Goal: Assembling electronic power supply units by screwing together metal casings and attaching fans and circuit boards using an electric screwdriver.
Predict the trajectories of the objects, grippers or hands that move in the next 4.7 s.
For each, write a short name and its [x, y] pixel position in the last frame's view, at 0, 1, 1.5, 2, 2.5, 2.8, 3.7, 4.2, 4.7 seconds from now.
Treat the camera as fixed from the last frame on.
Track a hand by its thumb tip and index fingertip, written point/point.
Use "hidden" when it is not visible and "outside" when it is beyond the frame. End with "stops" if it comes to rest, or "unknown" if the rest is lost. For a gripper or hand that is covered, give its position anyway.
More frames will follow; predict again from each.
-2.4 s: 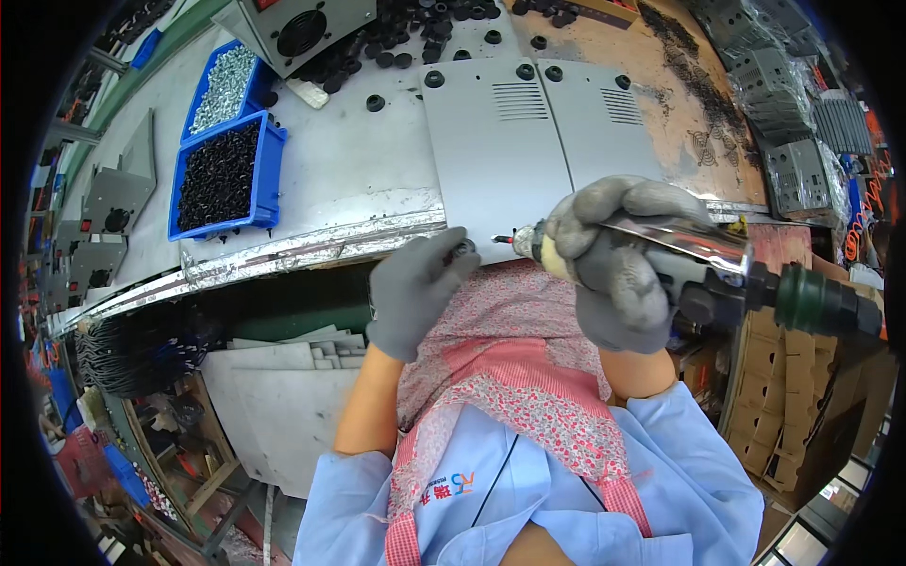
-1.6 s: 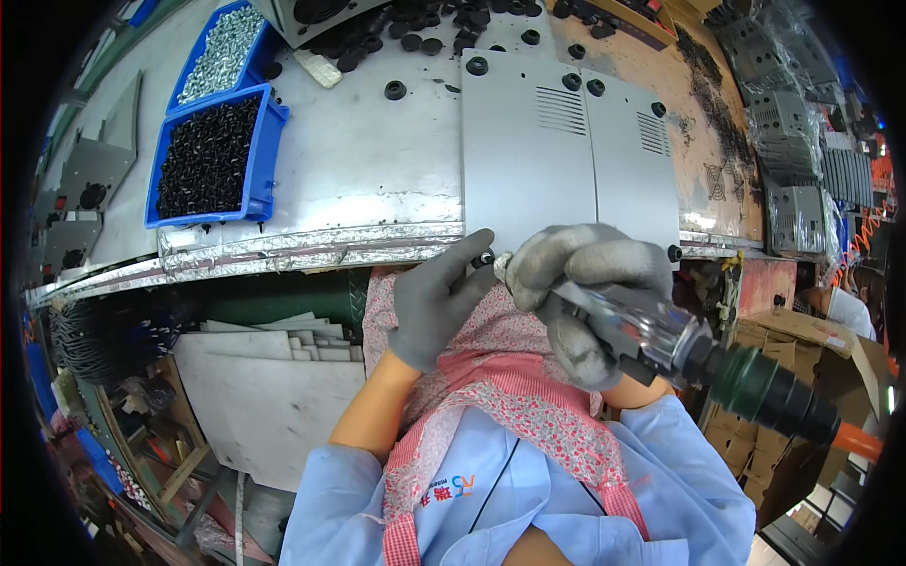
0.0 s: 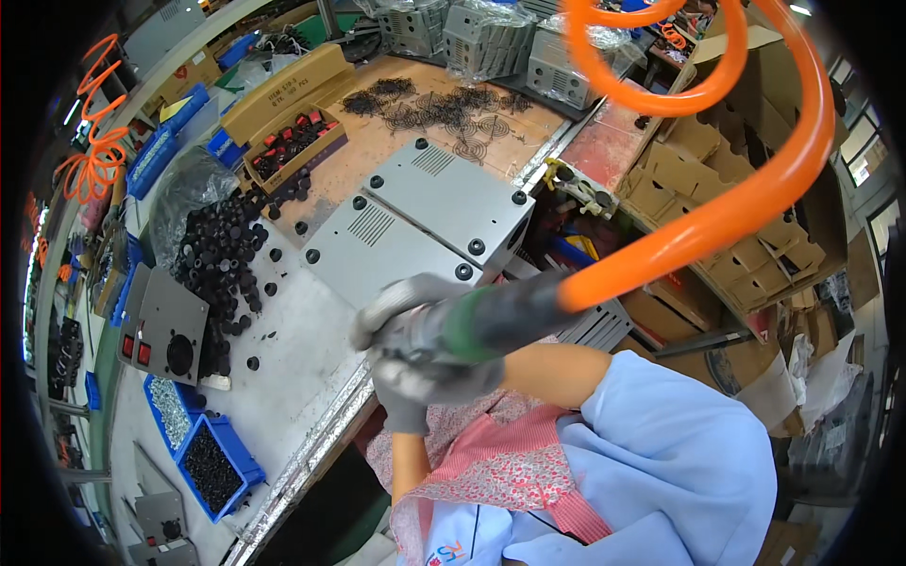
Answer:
pneumatic screwdriver: [432, 333] [508, 339] [559, 297] [559, 296] [563, 286] [564, 287] [540, 325] [507, 364] [519, 368]
left hand: [420, 352]/[404, 339] [363, 327]/[391, 316] [349, 338]/[360, 318] [357, 324]/[375, 321] [379, 319]/[397, 317] [381, 316]/[397, 315] [382, 317]/[396, 314] [409, 323]/[426, 318] [433, 317]/[446, 315]
right hand: [391, 369]/[384, 332] [522, 372]/[511, 325] [558, 324]/[565, 296] [559, 314]/[562, 283] [566, 305]/[572, 263] [566, 307]/[571, 265] [542, 347]/[542, 303] [522, 390]/[505, 334] [533, 389]/[514, 343]

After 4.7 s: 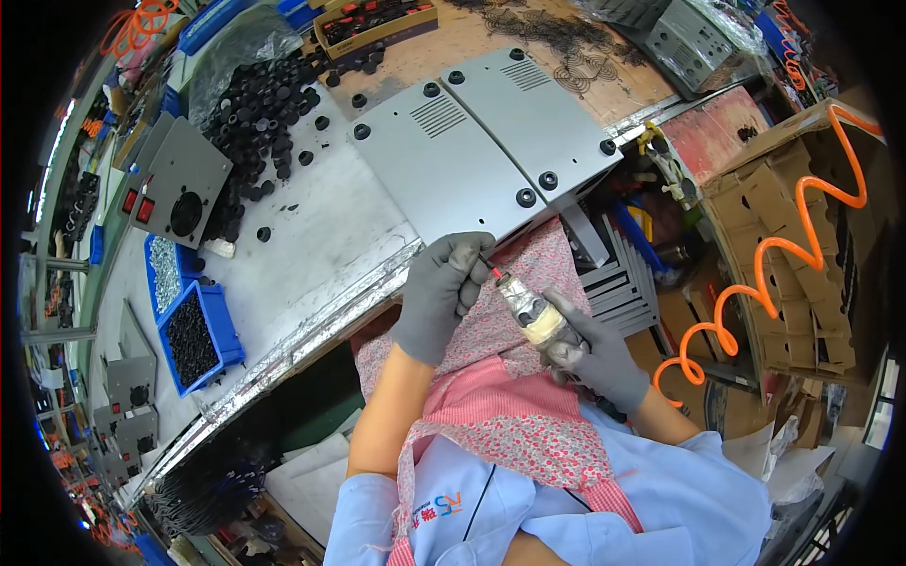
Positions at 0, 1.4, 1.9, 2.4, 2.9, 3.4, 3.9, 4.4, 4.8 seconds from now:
pneumatic screwdriver: [545, 325] [595, 274] [596, 273] [550, 339] [520, 334] [497, 322] [519, 336] [515, 333] [510, 330]
left hand: [472, 240]/[484, 241] [490, 276]/[503, 271] [481, 273]/[496, 266] [477, 271]/[493, 263] [451, 268]/[465, 259] [427, 260]/[451, 258] [444, 266]/[480, 265] stops
right hand: [553, 354]/[548, 296] [584, 303]/[608, 251] [585, 302]/[609, 253] [543, 375]/[548, 330] [519, 368]/[526, 308] [502, 353]/[505, 319] [517, 364]/[529, 312] [508, 364]/[526, 313] [506, 365]/[522, 311]

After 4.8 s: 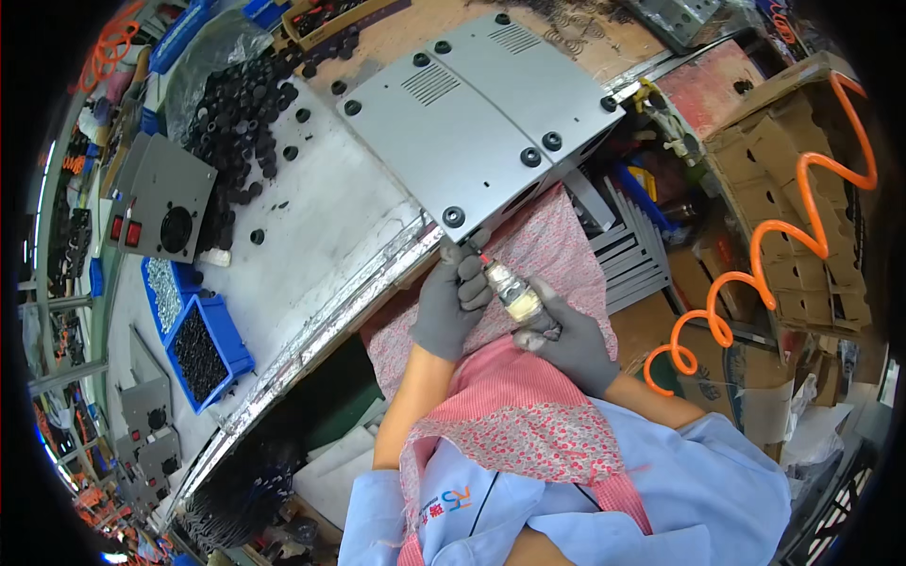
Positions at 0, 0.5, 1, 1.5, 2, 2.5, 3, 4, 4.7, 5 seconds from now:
pneumatic screwdriver: [522, 304] [671, 182] [685, 86] [662, 102] stops
gray vented metal casing: [443, 143] [443, 143] [443, 143] [443, 143] [443, 143] [443, 143] [454, 147] [304, 167] stops
gray vented metal casing: [527, 85] [527, 85] [527, 85] [527, 85] [527, 85] [525, 73] [535, 86] [428, 96] stops
black rubber foot: [453, 216] [453, 216] [453, 216] [453, 216] [453, 216] [453, 216] [434, 210] hidden hidden hidden
left hand: [449, 241]/[484, 237] [458, 262]/[475, 252] [418, 263]/[442, 239] [200, 369]/[206, 337] [135, 370]/[138, 335] [480, 285]/[501, 281] [473, 264]/[483, 246] [316, 215]/[292, 172] [321, 213]/[293, 169] [323, 216]/[295, 168]
right hand: [522, 341]/[533, 283] [666, 211]/[686, 166] [680, 86]/[673, 72] [579, 121]/[572, 102] [581, 120]/[573, 103] [572, 132]/[578, 115] [580, 136]/[580, 144] [691, 114]/[693, 106] [837, 210]/[842, 185] [836, 210]/[841, 185]

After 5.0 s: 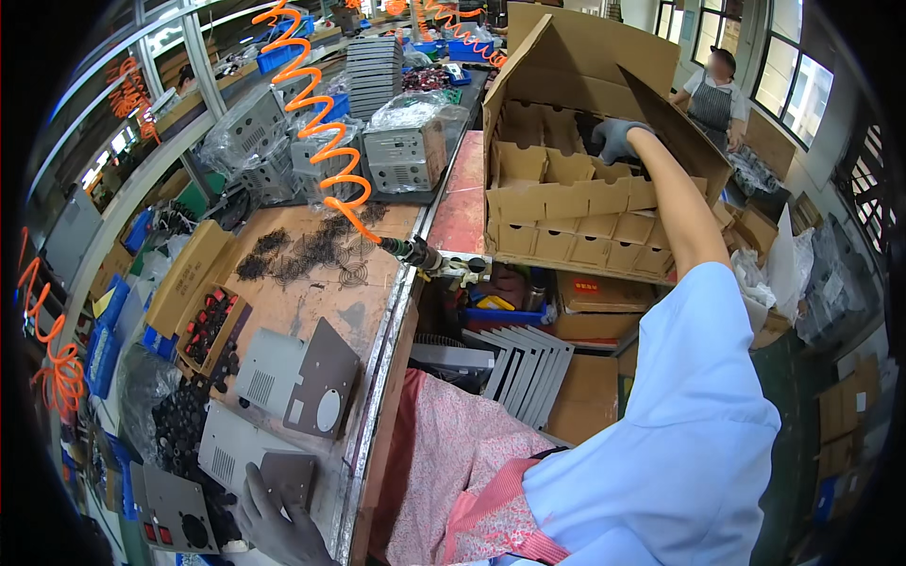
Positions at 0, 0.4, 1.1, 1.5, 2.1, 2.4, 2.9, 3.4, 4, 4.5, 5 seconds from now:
black cooling fan with red wire: hidden [587, 97] [337, 441] [332, 464] [356, 457] [316, 419] [280, 384] [311, 411] stops
black cooling fan with red wire: hidden [593, 118] [351, 462] [355, 476] [383, 471] [349, 469] [361, 480] [348, 493] [322, 494] [220, 520] [272, 507]
left hand: [281, 490]/[249, 470] [279, 490]/[250, 473] [356, 486]/[353, 433] [389, 476]/[330, 450] [406, 481]/[348, 436] [374, 479]/[335, 453] [376, 488]/[349, 473] [364, 498]/[338, 484] [344, 491]/[314, 479] [232, 537]/[210, 517] [285, 515]/[269, 493]
right hand: [610, 163]/[599, 141] [601, 87]/[583, 88] [374, 462]/[341, 409] [366, 458]/[331, 443] [385, 465]/[353, 447] [357, 411]/[323, 387] [300, 364]/[270, 357] [328, 380]/[312, 382] [313, 468]/[290, 473] [303, 512]/[298, 507] [318, 456]/[292, 455]

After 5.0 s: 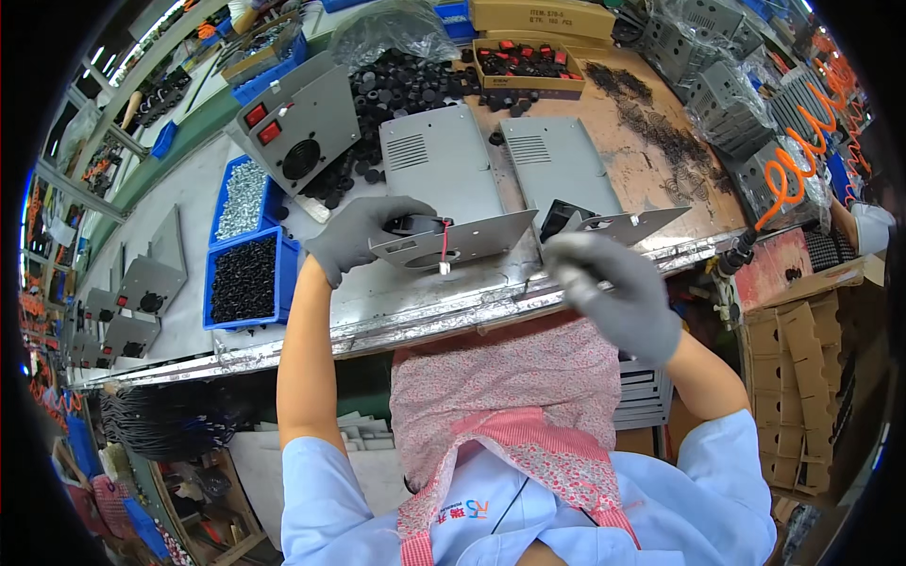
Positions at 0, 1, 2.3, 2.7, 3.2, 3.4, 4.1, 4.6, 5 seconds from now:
black cooling fan with red wire: [415, 228] [435, 258] stops
round wire fan grille: hidden hidden [671, 190] [662, 197] [674, 288] [613, 310] [447, 274] stops
round wire fan grille: hidden hidden [682, 189] [674, 196] [694, 277] [646, 300] [590, 253] [583, 258] [580, 256]
left hand: [417, 248]/[429, 217] [382, 242]/[383, 229] [389, 246]/[388, 230] [364, 244]/[367, 229] [429, 313]/[429, 302] [546, 314]/[539, 286] [429, 286]/[422, 282] [424, 283]/[413, 279] [421, 284]/[412, 280]
right hand: [573, 276]/[555, 244] [681, 187]/[707, 189] [664, 201]/[688, 189] [659, 215]/[679, 196] [683, 291]/[696, 264] [631, 314]/[639, 282] [606, 266]/[603, 251] [588, 259]/[602, 246] [591, 255]/[602, 252]

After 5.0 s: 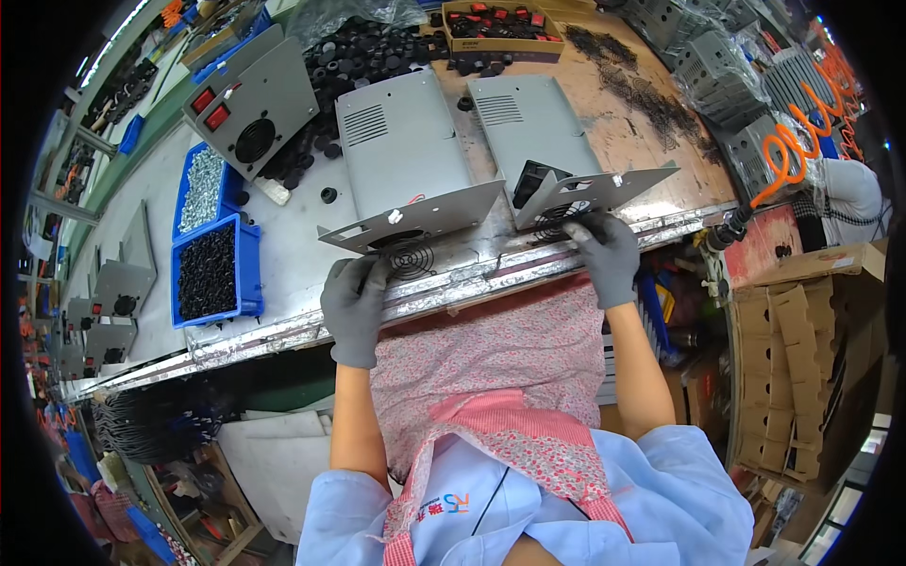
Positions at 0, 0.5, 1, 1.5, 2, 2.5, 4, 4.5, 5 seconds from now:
pneumatic screwdriver: [718, 243] [745, 216] [728, 246] [741, 251] [594, 347] [517, 350] [476, 363] [477, 362] [507, 335]
handful of black screws: hidden hidden hidden [220, 276] [213, 265] [203, 285] [390, 306] [396, 309] hidden
left hand: [385, 266]/[376, 262] [392, 265]/[384, 259] [305, 288]/[295, 283] [239, 272]/[224, 253] [221, 254]/[218, 265] [187, 272]/[198, 258] [374, 280]/[398, 288] [384, 287]/[412, 278] [399, 266]/[381, 265]
right hand: [569, 227]/[581, 224] [708, 225]/[712, 216] [731, 246]/[735, 228] [747, 266]/[746, 241] [623, 377]/[603, 319] [536, 387]/[525, 321] [491, 402]/[489, 337] [494, 395]/[489, 338] [519, 371]/[520, 319]

